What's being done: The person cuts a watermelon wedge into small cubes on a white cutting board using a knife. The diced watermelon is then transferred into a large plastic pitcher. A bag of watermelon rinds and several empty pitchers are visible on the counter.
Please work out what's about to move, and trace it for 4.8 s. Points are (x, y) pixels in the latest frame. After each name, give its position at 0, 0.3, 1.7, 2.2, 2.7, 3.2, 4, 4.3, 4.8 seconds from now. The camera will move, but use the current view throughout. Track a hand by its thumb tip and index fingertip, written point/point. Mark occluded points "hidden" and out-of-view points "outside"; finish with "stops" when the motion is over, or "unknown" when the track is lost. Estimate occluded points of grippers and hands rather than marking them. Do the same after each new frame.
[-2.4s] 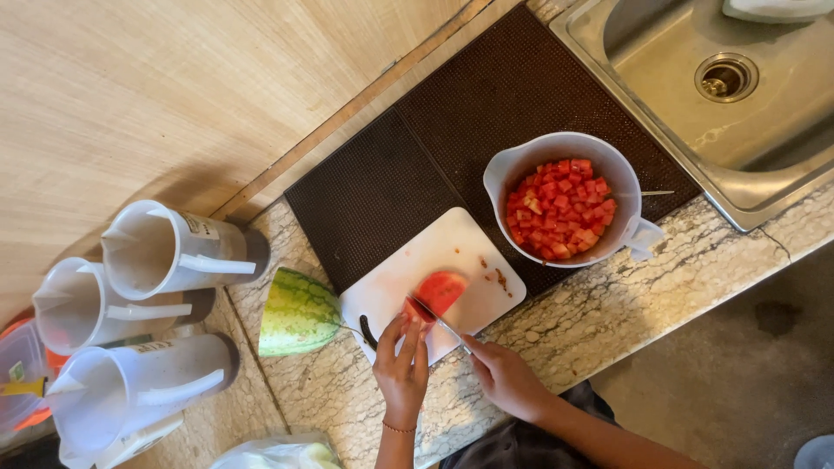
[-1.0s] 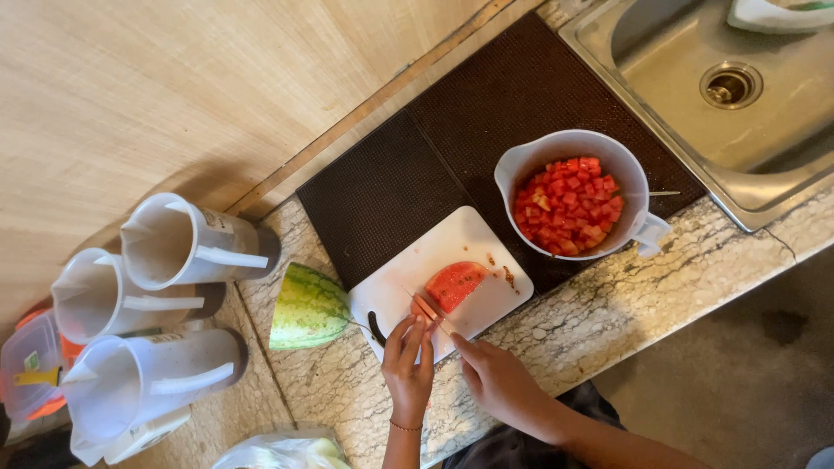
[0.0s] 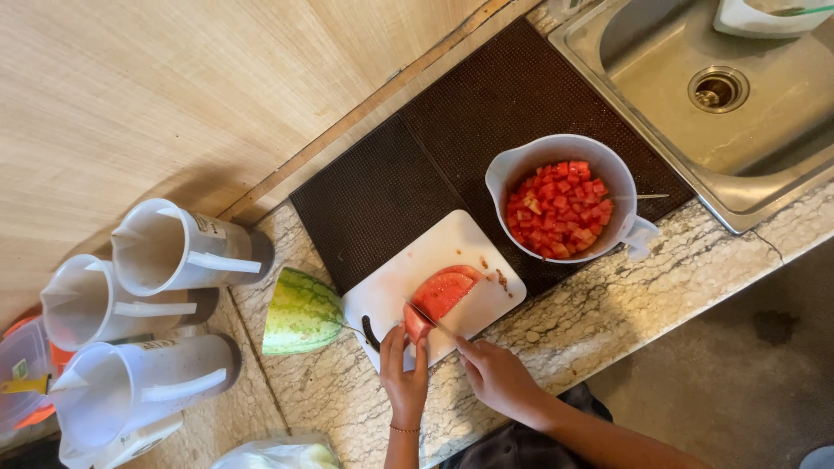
kitchen knife: (443, 328) (447, 339) (434, 333) (434, 342) (425, 344) (427, 341) (424, 353) (427, 355) (423, 348)
right hand: (464, 361)/(453, 335) (467, 376)/(456, 343) (452, 365)/(442, 338) (457, 374)/(443, 343) (451, 380)/(441, 351) (448, 367)/(431, 343) (449, 386)/(439, 361) (449, 386)/(439, 359) (446, 378)/(437, 355)

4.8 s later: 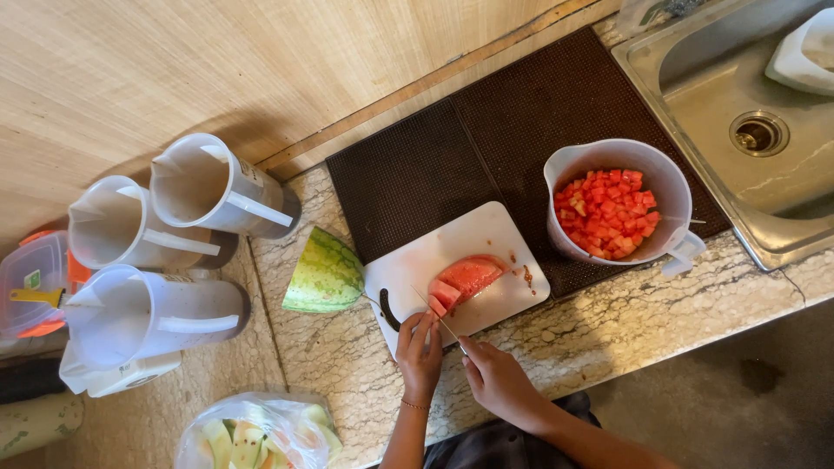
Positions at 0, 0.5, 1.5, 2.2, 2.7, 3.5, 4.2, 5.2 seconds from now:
kitchen knife: (446, 327) (454, 334) (441, 329) (433, 348) (469, 359) (455, 349) (464, 361) (453, 364)
small pale watermelon piece: hidden (426, 313) (414, 329) (399, 336) stops
left hand: (433, 324)/(432, 313) (435, 321)/(423, 300) (402, 339)/(402, 323) (404, 343)/(397, 339) (407, 341)/(394, 330) (412, 346)/(403, 342) (406, 347)/(401, 339) (401, 352)/(397, 349)
right hand: (465, 360)/(458, 336) (468, 356)/(456, 344) (468, 362)/(458, 339) (455, 373)/(442, 346) (514, 394)/(494, 367) (483, 377)/(475, 352) (500, 392)/(488, 367) (492, 395)/(478, 372)

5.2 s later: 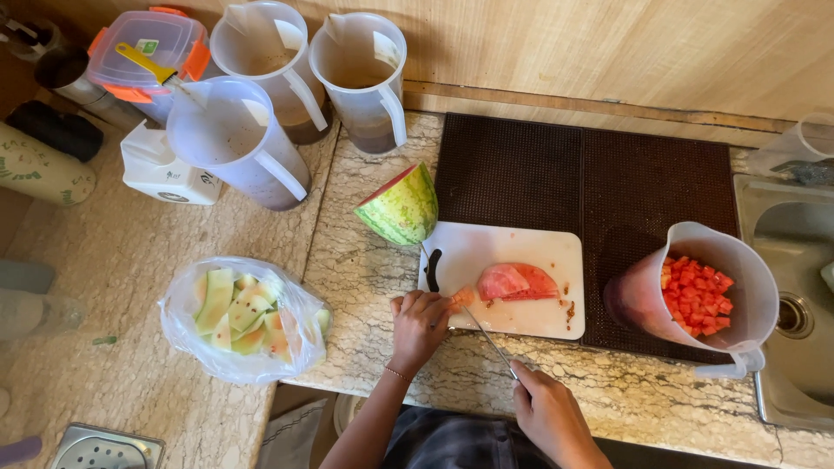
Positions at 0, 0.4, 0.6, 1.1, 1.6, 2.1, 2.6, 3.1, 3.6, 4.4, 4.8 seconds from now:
kitchen knife: (491, 343) (482, 337) (477, 338) (489, 352) (470, 335) (498, 339) (471, 319) (480, 313) (737, 325) (513, 359) (489, 334)
small pale watermelon piece: (460, 300) (458, 300) (459, 298) (458, 300) (459, 299) (463, 301) (458, 300) (466, 294) (731, 289) hidden hidden
left hand: (452, 308)/(450, 303) (447, 311)/(444, 308) (447, 307)/(444, 308) (445, 309)/(442, 311) (446, 309)/(446, 311) (453, 318)/(468, 281) (465, 312)/(468, 288) (473, 305)/(477, 280) (722, 295)/(761, 271) (461, 328)/(472, 286) (451, 328)/(467, 312)
right hand: (516, 387)/(509, 362) (498, 372)/(494, 347) (493, 376)/(489, 350) (515, 396)/(509, 374) (491, 375)/(486, 349) (517, 378)/(515, 357) (480, 348)/(474, 327) (491, 341)/(483, 319) (733, 362)/(730, 330) (538, 400)/(530, 383) (497, 371)/(492, 352)

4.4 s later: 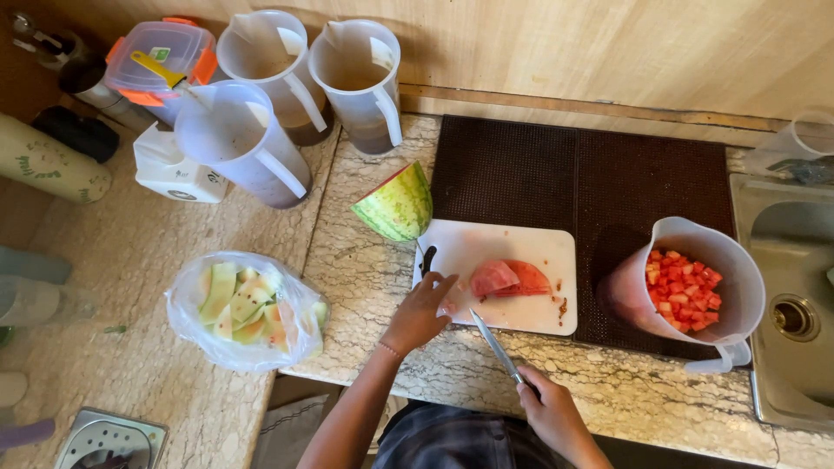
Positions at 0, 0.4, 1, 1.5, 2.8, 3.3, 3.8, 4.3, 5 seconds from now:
kitchen knife: (496, 348) (474, 324) (455, 321) (540, 304) (514, 339) (540, 350) (590, 375) (542, 364) (553, 358)
thick red watermelon slice: (493, 278) (493, 278) (493, 278) (493, 278) (493, 278) (493, 278) (493, 278) (476, 279) (446, 269)
left hand: (446, 317)/(456, 277) (437, 317)/(452, 301) (441, 308)/(448, 298) (531, 283)/(538, 276) (432, 322)/(441, 322) (537, 298)/(545, 294) (533, 241)/(580, 246) (484, 294)/(486, 279) (458, 284)/(447, 271)
right hand: (520, 387)/(513, 371) (481, 359)/(478, 342) (465, 346)/(458, 331) (545, 340)/(536, 318) (536, 379)/(529, 358) (562, 396)/(558, 376) (609, 426)/(598, 400) (557, 401)/(557, 379) (559, 398)/(562, 380)

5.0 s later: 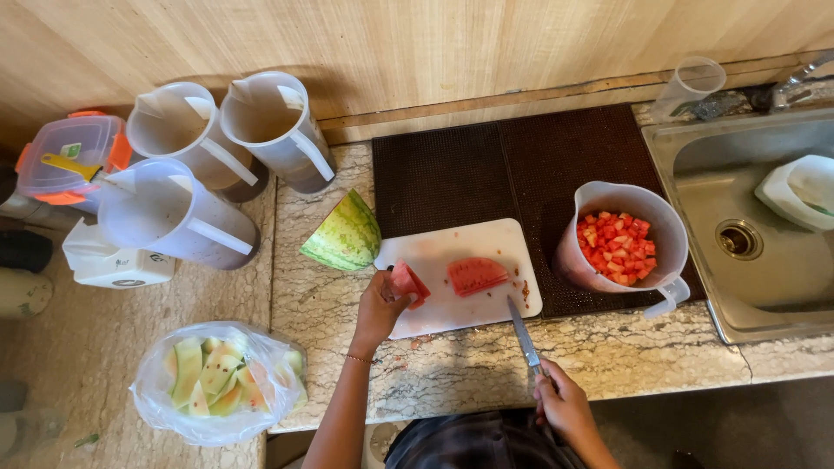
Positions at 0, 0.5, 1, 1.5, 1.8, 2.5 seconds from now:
kitchen knife: (525, 341) (520, 338) (445, 322) (436, 321) (445, 318) (445, 317)
thick red watermelon slice: (408, 284) (418, 298) (417, 300) (419, 298) (428, 297) (428, 297)
left hand: (415, 296)/(401, 287) (419, 300)/(405, 306) (410, 324)/(405, 310) (419, 325)/(406, 289) (432, 322)/(417, 297) (418, 301)/(418, 283)
right hand: (539, 378)/(539, 359) (532, 373)/(529, 354) (454, 356)/(457, 332) (439, 350)/(443, 328) (449, 349)/(450, 324) (454, 346)/(454, 322)

